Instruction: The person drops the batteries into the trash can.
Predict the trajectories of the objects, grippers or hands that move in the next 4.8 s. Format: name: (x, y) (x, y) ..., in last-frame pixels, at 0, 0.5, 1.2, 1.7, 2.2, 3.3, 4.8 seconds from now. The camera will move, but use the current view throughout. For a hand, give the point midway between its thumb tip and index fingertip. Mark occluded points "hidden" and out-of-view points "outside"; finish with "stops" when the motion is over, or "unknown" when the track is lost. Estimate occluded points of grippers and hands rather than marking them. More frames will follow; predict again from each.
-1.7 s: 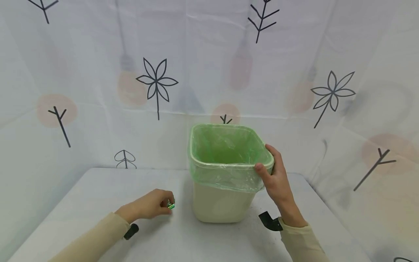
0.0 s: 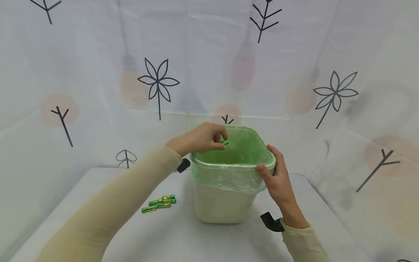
left hand: (232, 145) (233, 148) (234, 151) (227, 139) (193, 146) (176, 203) (175, 215)

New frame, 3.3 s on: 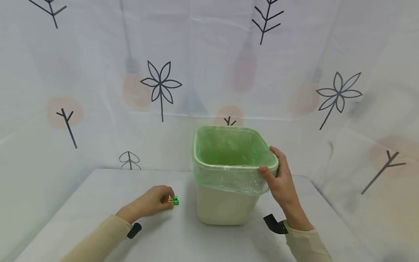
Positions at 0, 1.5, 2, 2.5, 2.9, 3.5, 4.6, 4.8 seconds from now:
green and gold battery: hidden (170, 212) (169, 212) (170, 199) (168, 181) (184, 142) (227, 147) (228, 149)
left hand: (178, 204) (177, 216) (178, 217) (178, 204) (175, 185) (191, 147) (234, 151) (235, 153)

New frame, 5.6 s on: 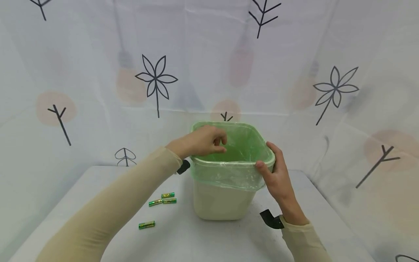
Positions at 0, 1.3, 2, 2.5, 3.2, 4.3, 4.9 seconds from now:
green and gold battery: (147, 225) (147, 225) (147, 225) (151, 225) (151, 226) (170, 149) (205, 135)
left hand: (232, 149) (166, 180) (160, 217) (159, 227) (158, 229) (176, 153) (211, 138)

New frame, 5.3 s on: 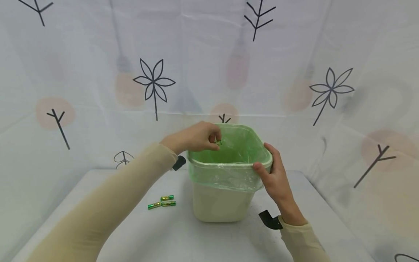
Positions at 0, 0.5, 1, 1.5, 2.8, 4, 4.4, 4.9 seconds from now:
left hand: (224, 146) (228, 152) (228, 152) (224, 146) (168, 185) (164, 208) stops

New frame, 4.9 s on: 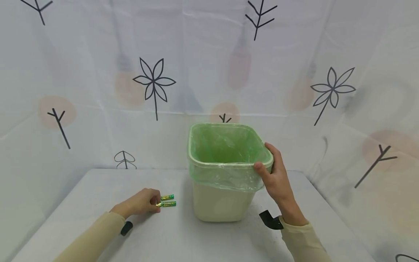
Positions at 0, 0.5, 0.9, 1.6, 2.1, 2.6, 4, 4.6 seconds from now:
green and gold battery: (158, 205) (154, 189) (163, 173) (195, 134) (215, 141) (222, 149) hidden hidden
left hand: (165, 209) (161, 193) (170, 176) (201, 139) (221, 145) (229, 152) (199, 141) (175, 172)

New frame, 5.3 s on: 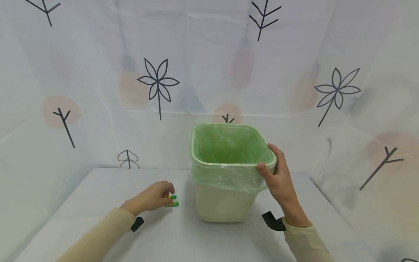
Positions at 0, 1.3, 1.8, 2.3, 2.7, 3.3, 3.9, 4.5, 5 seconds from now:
green and gold battery: (172, 204) (176, 209) (175, 210) (167, 187) (172, 161) (206, 131) (223, 142) (225, 145) hidden
left hand: (178, 199) (182, 214) (182, 213) (173, 192) (178, 165) (210, 136) (229, 146) (231, 149) (232, 147)

